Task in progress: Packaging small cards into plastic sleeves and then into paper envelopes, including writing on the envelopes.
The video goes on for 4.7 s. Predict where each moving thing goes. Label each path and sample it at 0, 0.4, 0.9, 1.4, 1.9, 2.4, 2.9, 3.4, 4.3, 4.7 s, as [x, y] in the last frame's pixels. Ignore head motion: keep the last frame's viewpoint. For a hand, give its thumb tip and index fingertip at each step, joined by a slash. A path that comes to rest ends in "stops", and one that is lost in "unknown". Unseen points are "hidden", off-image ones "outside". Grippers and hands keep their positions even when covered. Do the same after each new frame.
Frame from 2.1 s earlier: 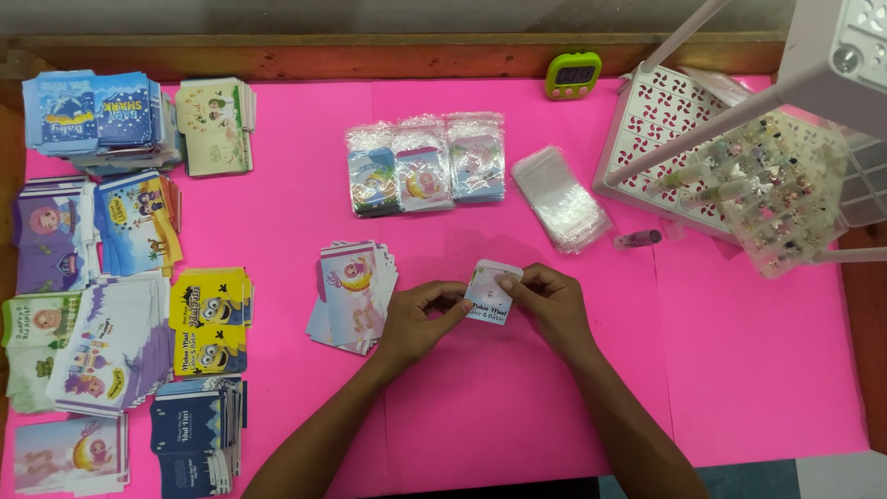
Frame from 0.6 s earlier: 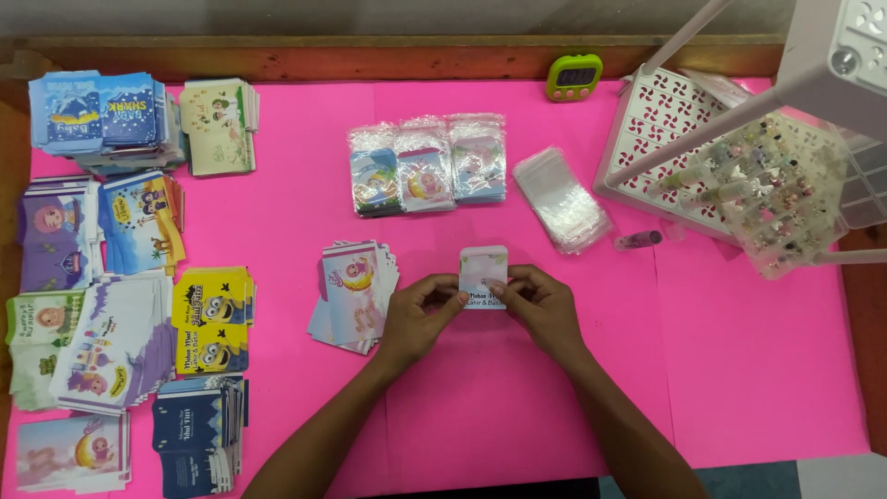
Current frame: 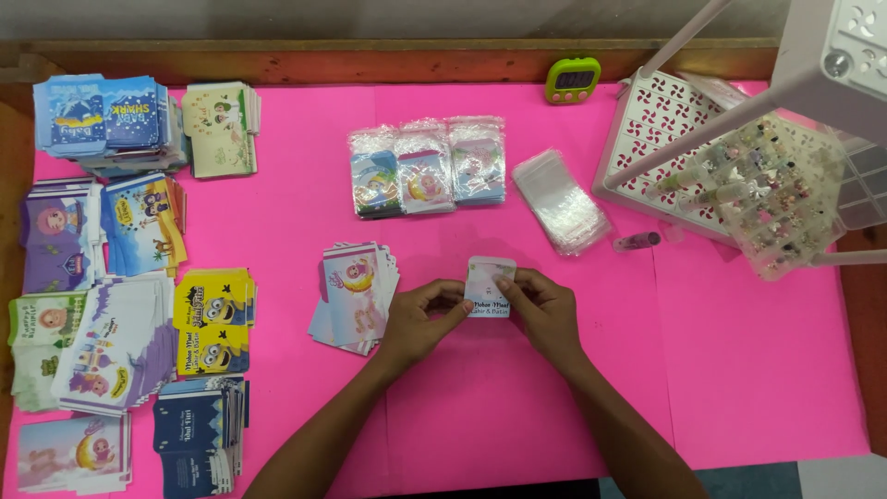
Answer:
small panda-print paper envelope: [489, 287] [485, 293] [470, 337] [466, 339] [445, 287] [471, 317] [466, 327] [447, 311] [458, 311] [459, 327]
left hand: [472, 304]/[471, 291] [471, 301]/[470, 296] [475, 308]/[473, 299] [460, 300]/[460, 305] [451, 307]/[449, 306] [467, 300]/[466, 282] [470, 306]/[468, 305] [421, 278]/[425, 283] [458, 290]/[452, 273] [464, 299]/[464, 288]
right hand: [499, 282]/[494, 279] [507, 280]/[491, 278] [477, 313]/[465, 318] [477, 316]/[477, 332] [484, 295]/[465, 310] [477, 299]/[467, 298] [477, 308]/[469, 317] [480, 317]/[480, 329] [486, 296]/[481, 294] [479, 306]/[469, 312]

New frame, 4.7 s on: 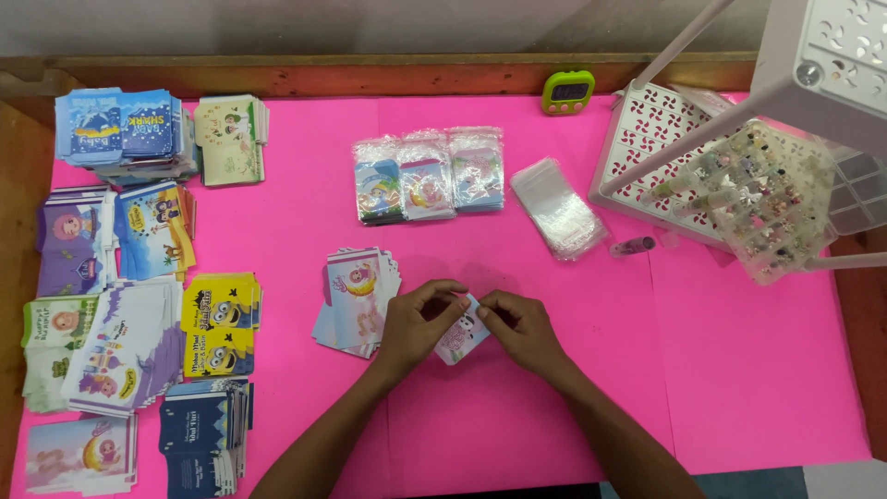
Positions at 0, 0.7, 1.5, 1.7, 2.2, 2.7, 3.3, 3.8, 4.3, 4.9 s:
small panda-print paper envelope: [462, 331] [458, 337] [485, 315] [474, 331] [461, 307] [488, 283] [490, 280] [484, 271] [501, 320] [473, 333]
left hand: [466, 303]/[467, 292] [462, 297]/[459, 303] [457, 296]/[458, 295] [466, 299]/[463, 298] [436, 277]/[437, 283] [467, 302]/[458, 293] [471, 301]/[466, 313] [460, 293]/[456, 305] [471, 322]/[466, 331] [466, 301]/[463, 302]
right hand: [482, 310]/[472, 316] [481, 314]/[481, 327] [491, 292]/[484, 290] [478, 307]/[475, 301] [501, 297]/[498, 309] [484, 300]/[491, 277] [475, 310]/[492, 280] [499, 293]/[520, 260] [515, 276]/[496, 271] [476, 316]/[472, 315]

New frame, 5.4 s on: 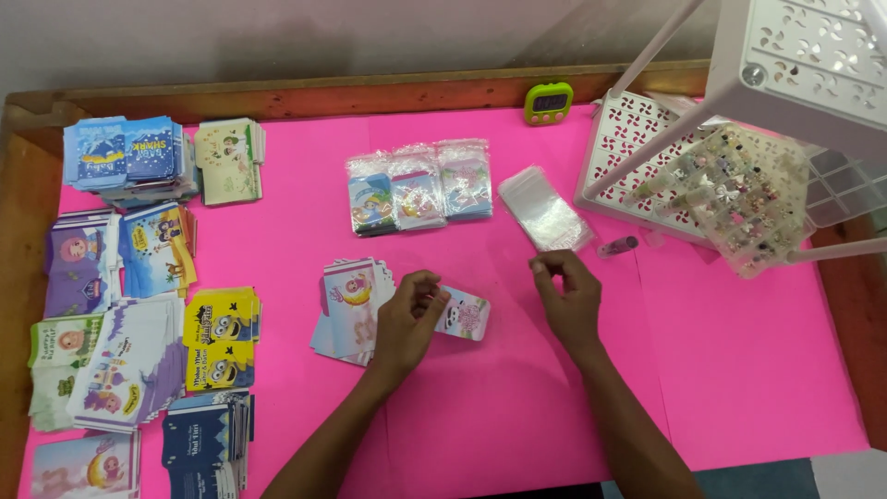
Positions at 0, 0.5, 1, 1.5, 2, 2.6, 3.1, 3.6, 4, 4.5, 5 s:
small panda-print paper envelope: [462, 313] [469, 295] [470, 296] [467, 290] [467, 298] [501, 275] [503, 279] [500, 277] [476, 296] stops
clear plastic sleeve: hidden [540, 208] [543, 210] [461, 280] [427, 282] [420, 285] stops
left hand: [445, 292]/[437, 280] [465, 313]/[456, 294] [470, 316]/[470, 302] [438, 297]/[448, 280] [428, 289]/[436, 276] [428, 288]/[437, 270] [424, 285]/[439, 274] [424, 283]/[441, 278] [429, 284]/[446, 279] [433, 284]/[448, 281] [423, 281]/[436, 278]
right hand: [538, 265]/[533, 262] [533, 255]/[546, 232] [534, 255]/[555, 228] [471, 328]/[462, 304] [466, 315]/[477, 278] [516, 278]/[526, 259] [525, 283]/[531, 265] [522, 282]/[529, 267] [498, 296]/[502, 282] [494, 299]/[496, 284] [500, 296]/[503, 281]

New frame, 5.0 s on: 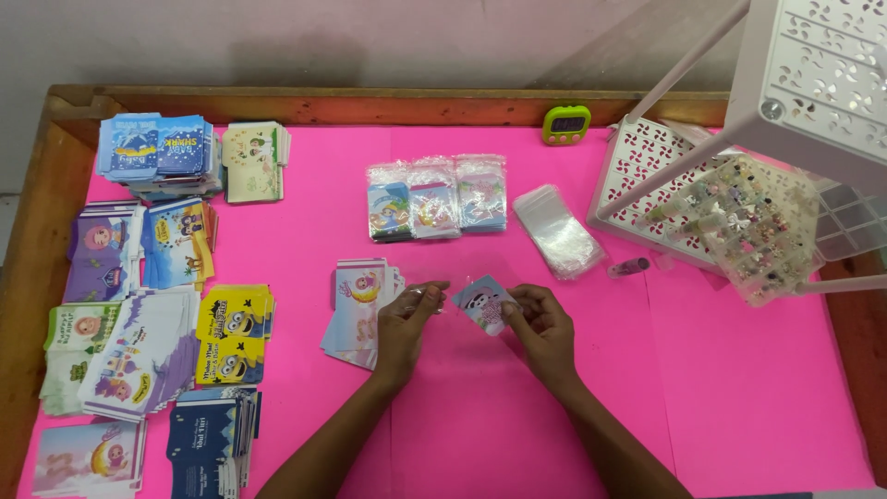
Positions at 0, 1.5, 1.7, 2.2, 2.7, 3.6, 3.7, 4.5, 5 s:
small panda-print paper envelope: [486, 305] [460, 308] [458, 309] [472, 297] stops
clear plastic sleeve: [427, 297] [463, 310] [470, 310] [468, 288] [474, 292] [488, 295] stops
left hand: [435, 287]/[447, 285] [452, 300]/[453, 297] [465, 311]/[462, 310] [460, 306]/[457, 296] [466, 312]/[462, 305] [455, 303]/[453, 302] [455, 303]/[454, 301] [446, 298]/[447, 292] [444, 297]/[443, 286]
right hand: [508, 307]/[512, 292] [491, 313]/[487, 305] [491, 312]/[487, 303] [485, 314]/[486, 297] [485, 315]/[493, 295] [492, 313]/[498, 293] [493, 314]/[498, 295] [494, 317]/[501, 298] [503, 306]/[504, 296]

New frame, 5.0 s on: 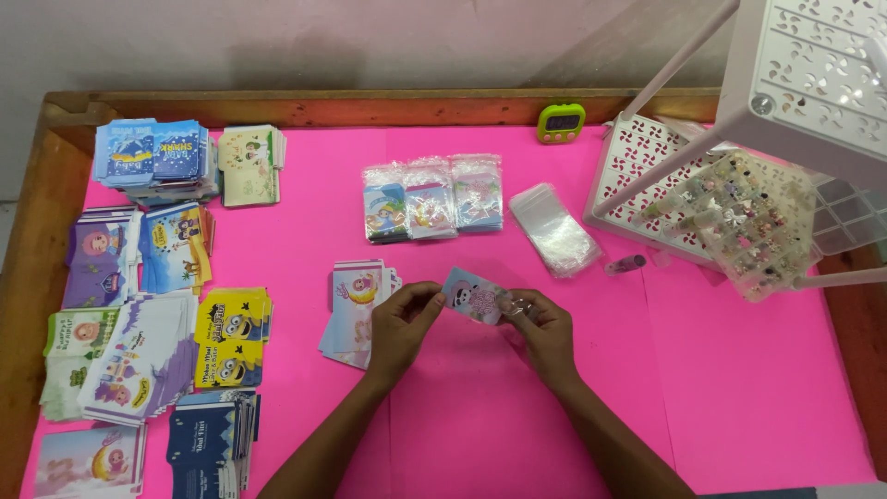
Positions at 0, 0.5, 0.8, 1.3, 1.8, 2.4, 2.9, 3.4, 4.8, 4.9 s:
small panda-print paper envelope: [473, 297] [474, 299] [470, 300] [473, 303] [473, 291] [486, 303] [482, 339] [508, 337] [473, 322] [470, 329]
clear plastic sleeve: [489, 301] [489, 304] [487, 304] [487, 304] [478, 281] [487, 293] [483, 332] [512, 328] [469, 312] [464, 320]
left hand: [443, 298]/[443, 287] [444, 298]/[444, 290] [442, 296]/[442, 288] [444, 300]/[444, 285] [460, 317]/[459, 305] [467, 324]/[466, 320] [462, 324]/[463, 321] [490, 351]/[484, 350] [452, 311]/[447, 317] [450, 313]/[456, 309]
right hand: [503, 306]/[504, 295] [504, 307]/[508, 294] [502, 312]/[505, 297] [502, 311]/[505, 296] [493, 314]/[495, 296] [500, 300]/[495, 298] [474, 323]/[476, 299] [495, 307]/[501, 304] [493, 312]/[479, 308] [490, 315]/[478, 313]

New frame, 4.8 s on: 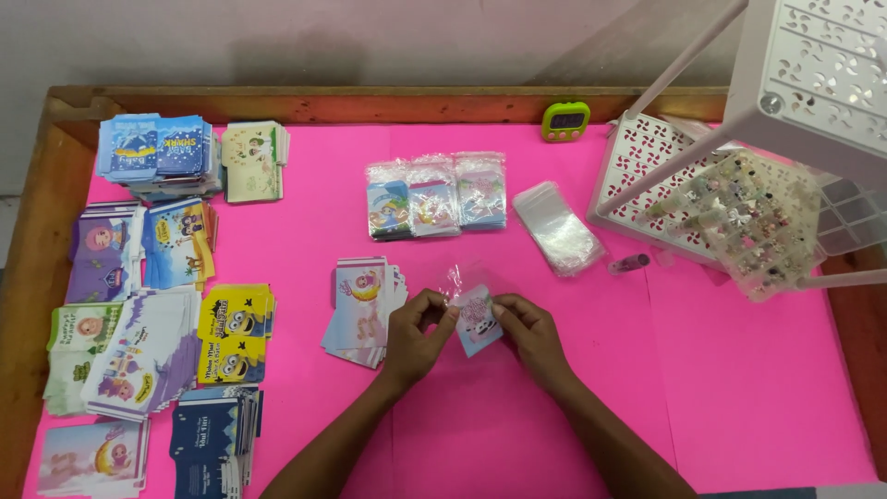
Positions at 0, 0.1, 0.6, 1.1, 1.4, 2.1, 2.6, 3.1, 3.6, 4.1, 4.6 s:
small panda-print paper envelope: [477, 320] [474, 327] [452, 331] [494, 252] [480, 203] stops
clear plastic sleeve: [473, 310] [468, 318] [448, 323] [492, 245] [480, 194] stops
left hand: [456, 309]/[451, 315] [454, 310]/[460, 307] [450, 299]/[449, 301] [440, 295]/[421, 263] [386, 271]/[384, 262] [373, 299]/[343, 277] [371, 296]/[345, 271] [362, 301]/[344, 274] [365, 292]/[344, 264] [362, 297]/[357, 277] [357, 299]/[351, 274]
right hand: [496, 310]/[482, 306] [493, 313]/[481, 312] [483, 335]/[479, 342] [523, 271]/[522, 259] [504, 220]/[512, 214] [408, 314]/[422, 286] [406, 306]/[421, 271] [405, 309]/[419, 273] [403, 310]/[420, 274] [392, 315]/[416, 279] [388, 307]/[406, 273]

